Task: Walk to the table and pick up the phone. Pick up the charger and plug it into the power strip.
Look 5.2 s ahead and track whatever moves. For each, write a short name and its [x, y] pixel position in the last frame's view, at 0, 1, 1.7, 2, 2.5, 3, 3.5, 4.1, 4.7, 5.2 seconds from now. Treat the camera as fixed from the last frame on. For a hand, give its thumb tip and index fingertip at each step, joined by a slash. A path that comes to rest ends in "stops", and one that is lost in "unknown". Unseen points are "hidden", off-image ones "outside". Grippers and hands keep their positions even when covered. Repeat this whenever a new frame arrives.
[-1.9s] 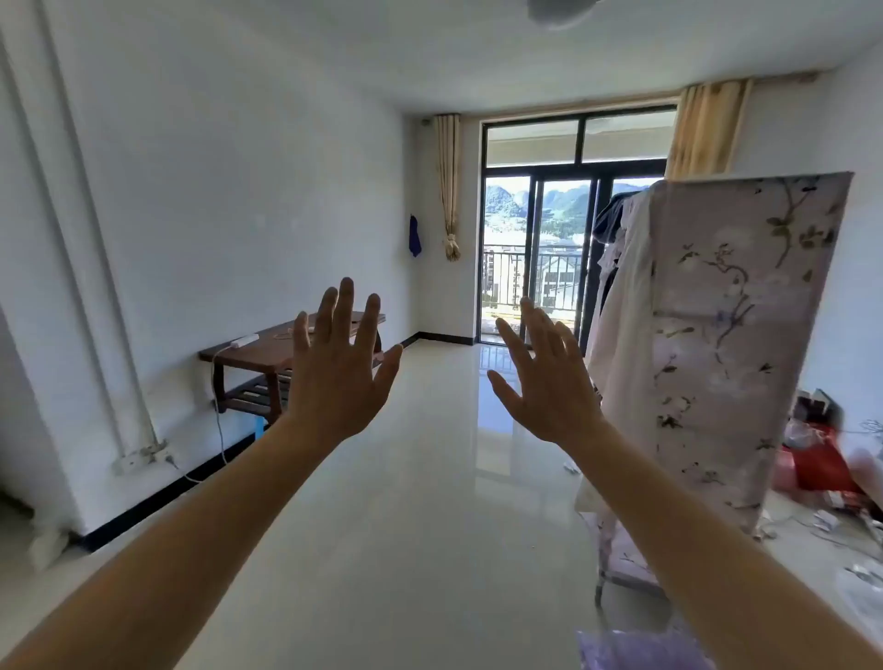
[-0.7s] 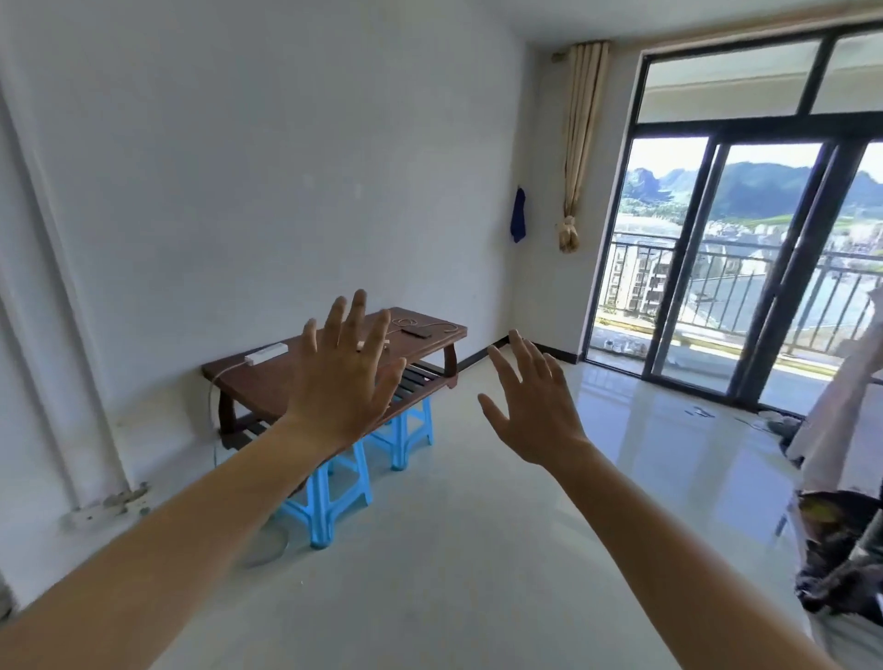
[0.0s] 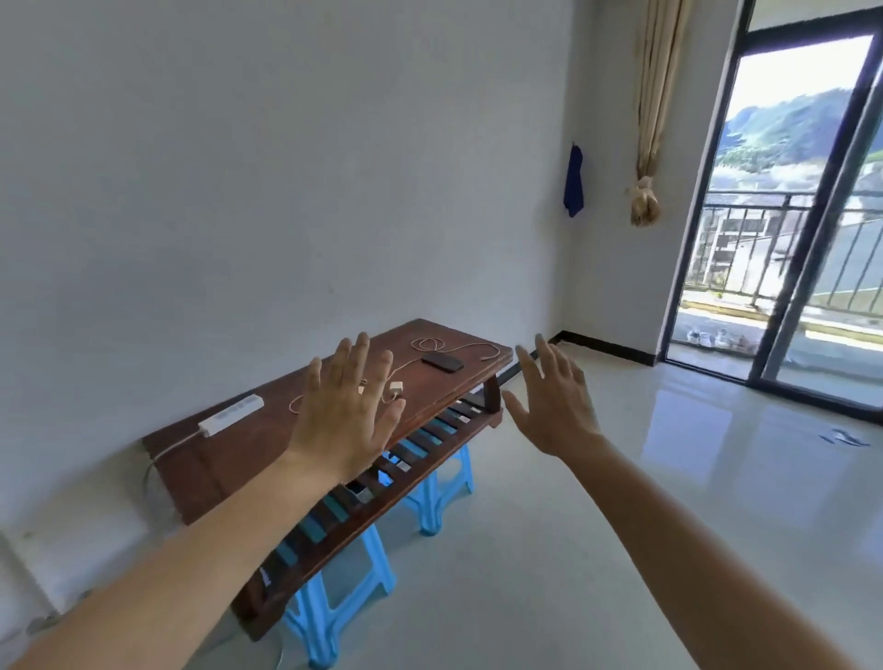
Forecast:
large white charger adapter: hidden hidden hidden hidden [367, 387] [363, 396] [340, 315] [352, 311] [309, 344] [264, 375]
long white charging cable: [429, 345] [429, 345] [429, 345] [429, 345] [431, 345] [429, 333] [430, 340] [428, 315] [409, 321] [378, 337]
left hand: [399, 399]/[383, 356] [425, 353]/[413, 352] [413, 381]/[409, 384] [411, 379]/[410, 379] [377, 386]/[369, 388] [374, 402]/[364, 396] [351, 311]/[328, 314] [348, 302]/[341, 307] [291, 358]/[287, 366] [248, 411]/[225, 405]
right hand: [503, 391]/[521, 349] [457, 351]/[464, 337] [437, 362]/[452, 351] [426, 361]/[437, 350] [391, 374]/[391, 375] [407, 329]/[406, 334] [408, 353]/[411, 360] [369, 316]/[369, 325] [315, 344]/[312, 344] [270, 372]/[265, 368]

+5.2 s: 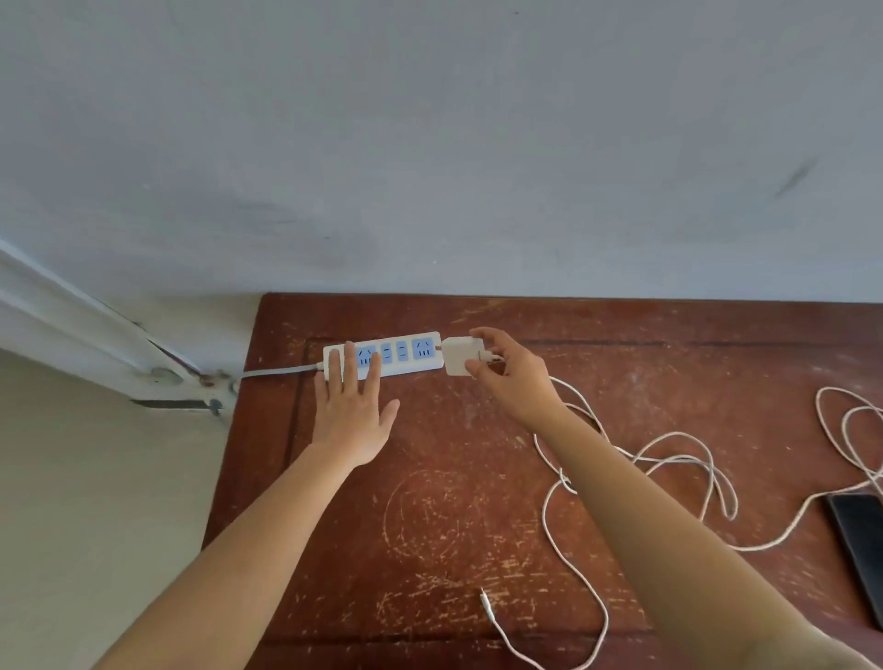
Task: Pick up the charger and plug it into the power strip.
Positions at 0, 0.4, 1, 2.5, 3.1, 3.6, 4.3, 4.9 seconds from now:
large white charger adapter: [462, 355] [416, 340] stops
long white charging cable: [814, 497] [778, 480] [782, 477] [572, 403] [577, 406] [581, 410] [858, 466] [858, 466]
left hand: [399, 396]/[373, 348] [396, 403]/[360, 359] [396, 406]/[365, 361] [378, 402]/[356, 363] [378, 400]/[357, 363] [377, 400]/[356, 363] [381, 415]/[359, 365] [701, 503]/[697, 448]
right hand: [475, 361]/[474, 331] [432, 340]/[416, 323] [440, 345]/[409, 326] [426, 330]/[400, 318] [427, 337]/[405, 321] [414, 345]/[391, 325] [488, 361]/[470, 328] [834, 576]/[829, 549]

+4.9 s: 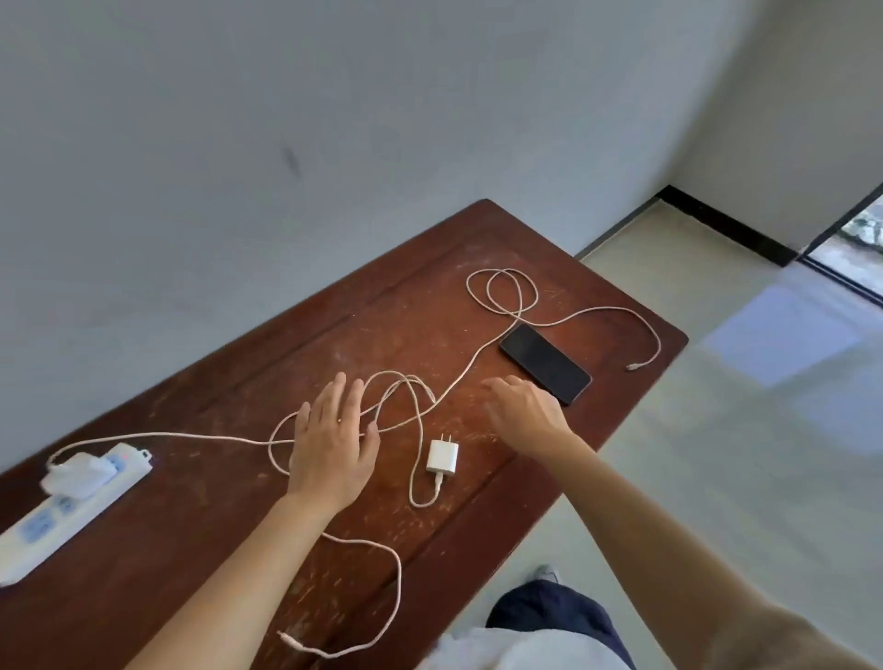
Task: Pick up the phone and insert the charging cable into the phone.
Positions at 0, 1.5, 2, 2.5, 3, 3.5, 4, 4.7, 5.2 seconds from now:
black smartphone: [545, 365] [536, 340] [520, 365] [507, 342] [518, 308] [527, 293] [527, 281] [531, 279] [541, 274]
long white charging cable: [508, 311] [508, 311] [499, 319] [529, 300] [561, 274] [555, 273] [556, 270] stops
left hand: [372, 421]/[356, 383] [577, 298]/[561, 328] [522, 318]/[536, 335] [496, 322]/[534, 293] [517, 287]/[533, 255] [519, 275]/[558, 239] [524, 252]/[557, 231] [530, 246]/[560, 227] [538, 226]/[568, 223]
right hand: [486, 400]/[483, 383] [589, 356]/[569, 355] [648, 368]/[642, 357] [641, 292]/[629, 303] [672, 292]/[660, 296] [663, 286]/[646, 286] [661, 278]/[645, 283] [659, 276]/[648, 286] [672, 255]/[654, 272]

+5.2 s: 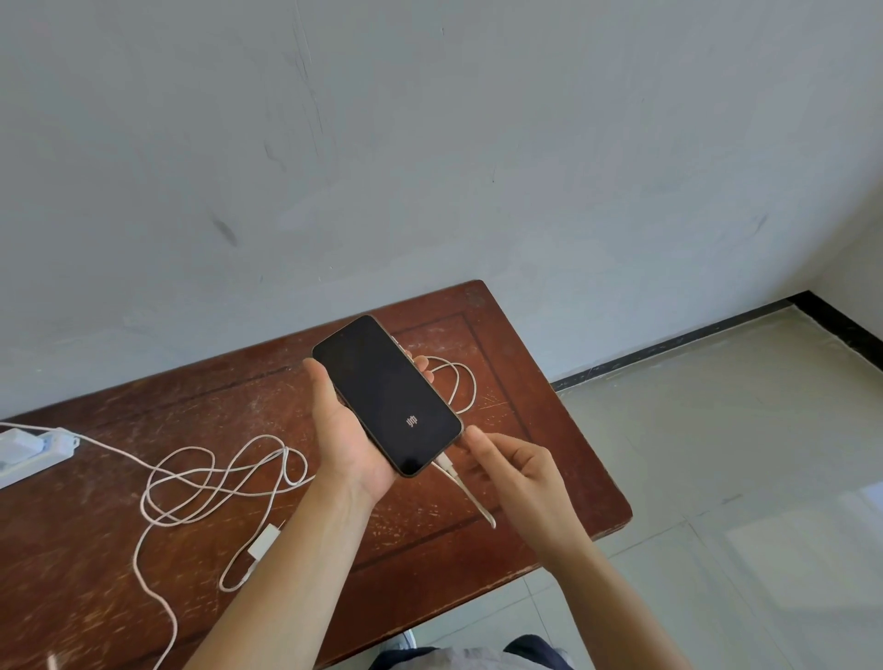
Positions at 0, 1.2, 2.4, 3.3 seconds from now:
black smartphone: [386, 394] [417, 399] [390, 410] [412, 488]
long white charging cable: [454, 383] [474, 514] [477, 467] [430, 434]
left hand: [316, 355]/[399, 351] [352, 349]/[425, 353] [342, 388]/[381, 382] [389, 461]/[395, 466]
right hand: [472, 429]/[450, 441] [492, 445]/[472, 441] [492, 477]/[476, 473] [505, 491]/[493, 487]

